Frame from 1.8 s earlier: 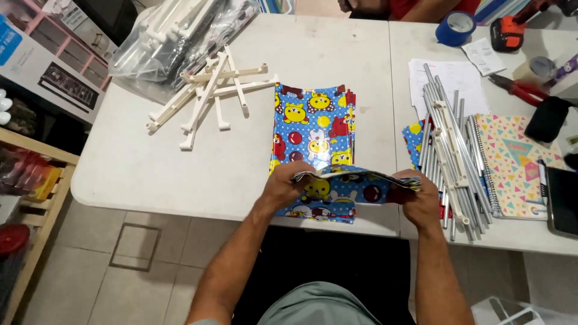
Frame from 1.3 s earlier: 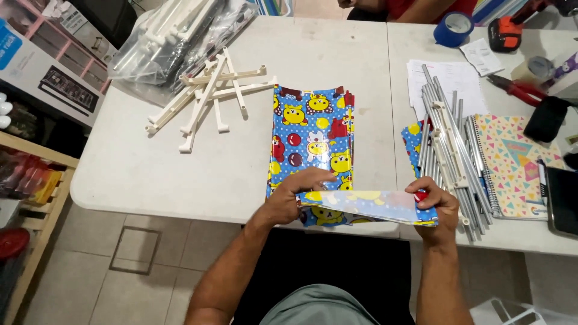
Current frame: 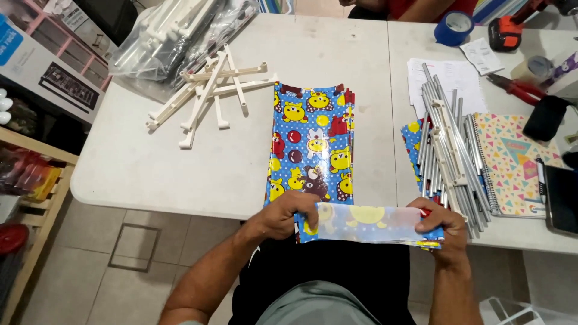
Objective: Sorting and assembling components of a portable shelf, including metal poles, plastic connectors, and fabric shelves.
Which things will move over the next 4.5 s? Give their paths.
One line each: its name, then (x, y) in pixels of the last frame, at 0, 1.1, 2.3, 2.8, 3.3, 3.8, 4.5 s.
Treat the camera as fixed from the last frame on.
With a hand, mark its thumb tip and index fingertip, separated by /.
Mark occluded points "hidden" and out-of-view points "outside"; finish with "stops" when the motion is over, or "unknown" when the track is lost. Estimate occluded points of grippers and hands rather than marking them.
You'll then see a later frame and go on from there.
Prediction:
folded blue cartoon-print fabric sheet: (368, 224) (389, 246) (320, 157) (332, 158) stops
bunch of white plastic connectors: (210, 88) (210, 88) (210, 88) (210, 88) (210, 88) (211, 89) (224, 85)
white plastic connector bar: (452, 142) (452, 142) (452, 142) (448, 131) (458, 139) (459, 131) (406, 157)
left hand: (311, 211)/(312, 229) (343, 241)/(330, 245) (311, 185)/(300, 156) (273, 174)/(264, 158) (294, 184)/(289, 155) (215, 104)/(202, 93) (226, 83)/(226, 83)
right hand: (416, 227)/(418, 227) (429, 247)/(444, 250) (353, 155)/(362, 144) (443, 156)/(459, 149) (452, 158)/(467, 164) (452, 166)/(461, 167) (397, 189)/(399, 191)

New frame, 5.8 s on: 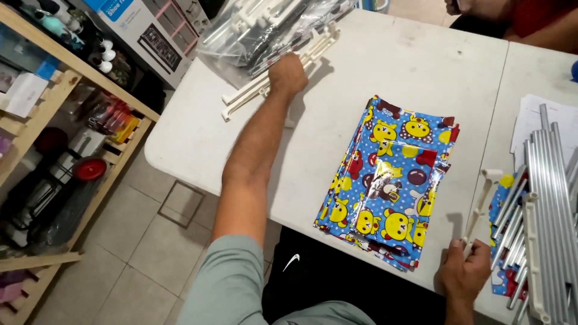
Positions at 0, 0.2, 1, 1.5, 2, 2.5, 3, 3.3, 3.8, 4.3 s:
bunch of white plastic connectors: (289, 70) (283, 82) (269, 92) (285, 114) (288, 121) (383, 161) (393, 168) (393, 177) (388, 172) (385, 169)
white plastic connector bar: (478, 212) (478, 212) (470, 209) (472, 212) (426, 196) (420, 183) (424, 182) (427, 190) (416, 173) (419, 171)
left hand: (298, 77)/(294, 66) (290, 93)/(288, 82) (271, 106)/(262, 88) (283, 127)/(274, 107) (288, 136)/(281, 110) (389, 179)/(391, 162) (388, 190)/(375, 167) (387, 204)/(373, 176) (373, 198)/(373, 171) (359, 193)/(360, 158)
right hand: (459, 239)/(463, 243) (458, 239)/(462, 242) (453, 236)/(458, 239) (453, 237)/(458, 237) (396, 224)/(418, 205) (391, 222)/(404, 207) (386, 229)/(392, 210) (386, 226)/(404, 205) (396, 180)/(410, 164) (415, 193)/(434, 175)

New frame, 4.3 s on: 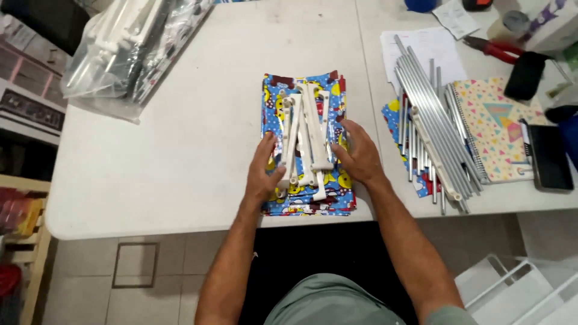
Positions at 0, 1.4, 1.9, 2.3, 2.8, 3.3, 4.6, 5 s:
white plastic connector bar: (434, 155) (434, 155) (434, 155) (434, 155) (434, 155) (434, 155) (434, 155) (417, 147)
bundle of long metal poles: (433, 122) (441, 108) (476, 93) (414, 89) (321, 130) (271, 136) (289, 140) (282, 141)
left hand: (287, 168)/(277, 137) (282, 161)/(278, 142) (283, 160)/(279, 143) (284, 162)/(279, 144) (288, 157)/(286, 141) (281, 148)/(274, 135) (303, 153)/(295, 133) (286, 158)/(283, 140)
right hand: (336, 147)/(344, 124) (443, 133)/(453, 134) (420, 109)/(430, 102) (368, 131)/(365, 132) (316, 188)/(318, 180) (326, 167)/(336, 143) (333, 162)/(334, 154) (416, 152)/(428, 147)

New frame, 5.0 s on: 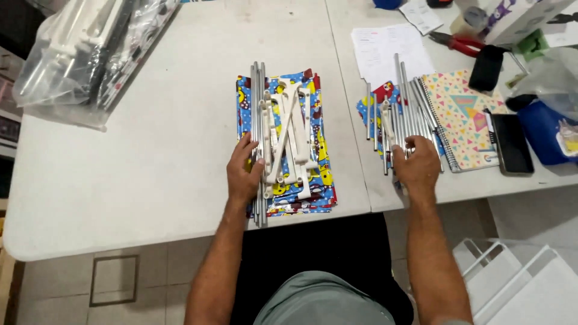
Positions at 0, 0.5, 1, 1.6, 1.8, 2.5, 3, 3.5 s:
white plastic connector bar: (391, 144) (305, 159) (297, 125) stops
bunch of short metal poles: (404, 122) (404, 122) (404, 122) (407, 131) (405, 131) (362, 133) (357, 134) (357, 134)
small blue cartoon-print fabric sheet: (390, 128) (390, 128) (390, 128) (390, 128) (390, 128) (406, 138) (404, 141) (407, 143)
left hand: (264, 162)/(260, 143) (266, 167)/(266, 150) stops
right hand: (391, 149)/(402, 143) (309, 157)/(310, 148) (401, 133)/(414, 123) (421, 138)/(441, 135) (410, 138)/(432, 141) (371, 126)/(389, 118) (401, 142)/(417, 132) (395, 156)/(419, 138)

